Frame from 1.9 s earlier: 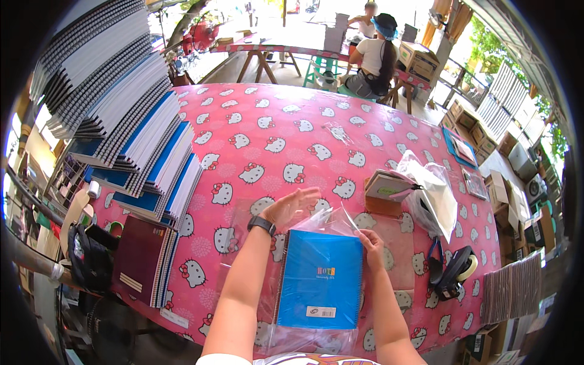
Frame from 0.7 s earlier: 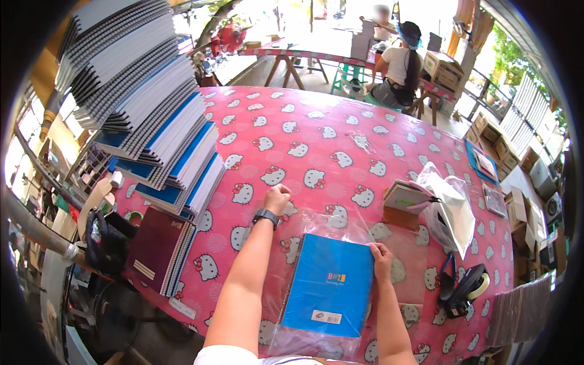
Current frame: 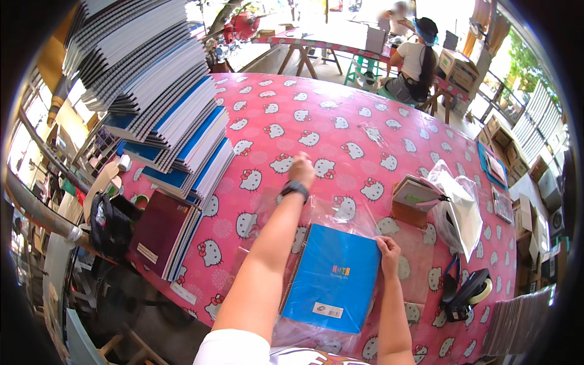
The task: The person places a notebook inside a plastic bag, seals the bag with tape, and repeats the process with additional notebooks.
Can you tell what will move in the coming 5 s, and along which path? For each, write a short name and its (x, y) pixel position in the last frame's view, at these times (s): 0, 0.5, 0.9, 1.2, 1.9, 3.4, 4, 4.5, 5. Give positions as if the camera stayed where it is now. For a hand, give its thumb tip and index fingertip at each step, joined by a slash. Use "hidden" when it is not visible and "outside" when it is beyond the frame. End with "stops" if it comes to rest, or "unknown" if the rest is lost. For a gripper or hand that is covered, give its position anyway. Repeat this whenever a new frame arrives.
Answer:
clear plastic wrapper: (331, 270) (333, 274) (336, 276) (336, 278) (336, 275) (332, 281) (331, 283) (332, 283) (329, 288)
left hand: (310, 166)/(308, 165) (330, 221)/(321, 199) (329, 225)/(326, 209) (328, 229)/(326, 224) (326, 216)/(327, 219) (321, 226)/(320, 228) (328, 230)/(320, 222) (332, 231)/(331, 230) (328, 232)/(318, 226)
right hand: (379, 239)/(377, 239) (383, 231)/(380, 229) (380, 233)/(376, 232) (377, 238)/(375, 237) (379, 199)/(370, 202) (371, 237)/(367, 243) (356, 234)/(360, 233) (346, 223)/(354, 221) (344, 237)/(347, 232)

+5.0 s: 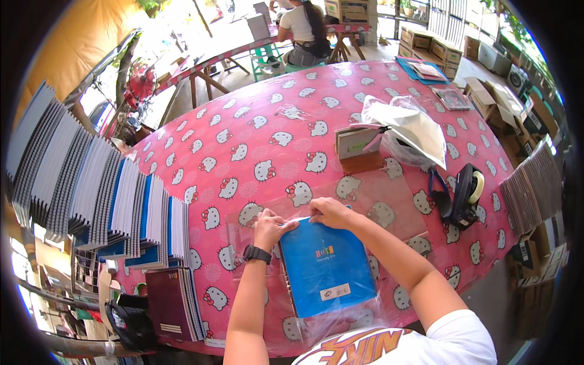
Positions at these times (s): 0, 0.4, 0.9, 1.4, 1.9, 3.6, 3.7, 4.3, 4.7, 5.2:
stack of spiral notebooks with blue and maroon covers: (327, 265) (325, 262) (326, 259) (322, 258) (330, 262) (344, 280) (352, 289) (355, 292) (337, 270) (334, 262)
clear plastic wrapper: (328, 270) (327, 271) (329, 269) (326, 270) (333, 273) (344, 270) (351, 279) (356, 283) (336, 252) (334, 258)
left hand: (295, 224)/(285, 224) (292, 235)/(282, 209) (306, 241)/(304, 230) (305, 239)/(301, 229) (313, 238)/(310, 227) (305, 292)/(236, 231) (306, 294)/(223, 229) (315, 306)/(316, 304) (245, 310)/(248, 297) (309, 314)/(309, 261)
right hand: (311, 220)/(311, 214) (310, 243)/(309, 231) (469, 208)/(471, 208) (459, 220)/(458, 223) (311, 213)/(321, 212) (399, 244)/(409, 187) (413, 236)/(424, 176) (425, 253)/(408, 246) (370, 282)/(364, 254) (380, 288)/(358, 252)

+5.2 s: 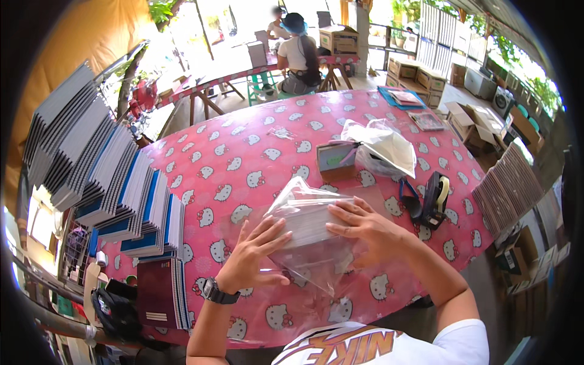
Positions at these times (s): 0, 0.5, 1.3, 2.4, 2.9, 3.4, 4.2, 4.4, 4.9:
stack of spiral notebooks with blue and maroon covers: (310, 235) (322, 232) (319, 230) (318, 237) (314, 236) (314, 243) (313, 246) (313, 246) (310, 240)
left hand: (289, 283)/(290, 234) (311, 282)/(322, 231) (301, 287)/(310, 234) (296, 233)/(294, 212) (289, 213)/(294, 204) (295, 229)/(296, 215) (292, 236)/(297, 227) (296, 241)/(297, 231) (294, 213)/(287, 211)
right hand: (351, 264)/(329, 227) (348, 271)/(323, 233) (427, 223)/(423, 229) (355, 169)/(349, 160) (320, 188)/(313, 176) (330, 242)/(318, 220) (325, 232)/(319, 219) (321, 234)/(321, 223) (316, 206)/(321, 201)

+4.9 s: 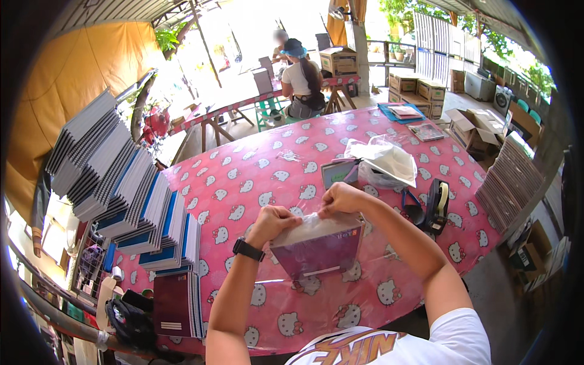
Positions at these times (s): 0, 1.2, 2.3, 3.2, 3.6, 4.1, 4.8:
stack of spiral notebooks with blue and maroon covers: (318, 246) (323, 263) (324, 264) (328, 264) (418, 236) (537, 127) (526, 137)
clear plastic wrapper: (318, 243) (323, 263) (324, 264) (328, 264) (418, 236) (537, 127) (526, 137)
left hand: (301, 222)/(296, 222) (312, 302)/(281, 286) (311, 296)/(292, 287) (307, 277)/(304, 268) (380, 274)/(370, 241) (384, 241)/(369, 214) (333, 276)/(322, 258)
right hand: (321, 216)/(326, 211) (327, 292)/(333, 279) (431, 226)/(431, 228) (348, 263)/(349, 256) (443, 254)/(438, 238) (534, 137)/(539, 119) (522, 149)/(527, 135)

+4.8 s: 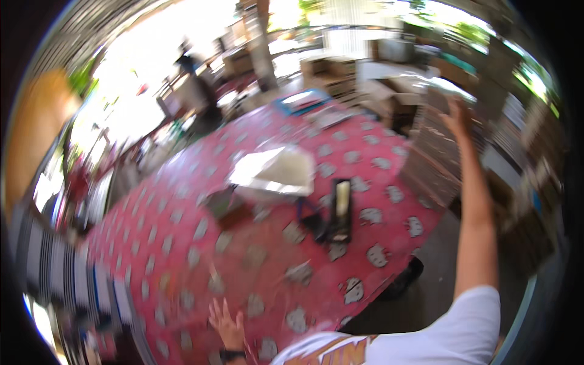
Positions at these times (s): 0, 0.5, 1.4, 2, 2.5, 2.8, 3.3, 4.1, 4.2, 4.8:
stack of spiral notebooks with blue and maroon covers: (139, 362) (139, 362) outside (185, 334) (211, 327) (217, 326) (224, 330) (231, 350) (235, 354) (209, 308)
left hand: (240, 314)/(222, 300) (232, 331)/(211, 323) outside (188, 360)/(177, 347) (211, 351)/(200, 340) (212, 349)/(200, 339) (214, 353)/(204, 338) (203, 360)/(196, 343) (188, 351)/(204, 349) (182, 325)/(182, 311)
right hand: (444, 114)/(449, 96) (255, 319)/(246, 311) outside/(157, 354) (221, 347)/(208, 312) (238, 335)/(233, 302) (234, 362)/(208, 289) outside/(145, 330) (250, 302)/(250, 317) (249, 306)/(252, 323) (231, 297)/(227, 280)

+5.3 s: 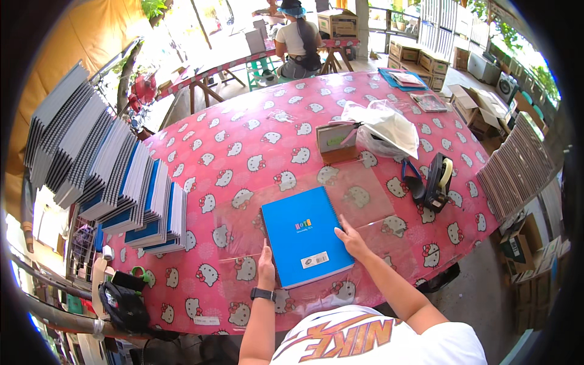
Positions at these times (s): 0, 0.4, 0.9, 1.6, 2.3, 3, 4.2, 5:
clear plastic wrapper: (310, 239) (310, 239) (309, 243) (307, 241) (290, 242) (288, 242) (287, 245) (278, 247)
left hand: (267, 247)/(265, 238) (263, 243)/(264, 234) (263, 243)/(263, 236) (256, 243)/(254, 238) (299, 251)/(253, 240) (261, 244)/(264, 239) (247, 249)/(234, 245) (236, 272)/(225, 268)
right hand: (333, 230)/(337, 213) (337, 226)/(340, 212) (391, 225)/(392, 226) (378, 246)/(377, 233) (306, 280)/(305, 274) (320, 237)/(325, 226) (308, 248)/(316, 221) (305, 247)/(314, 220)

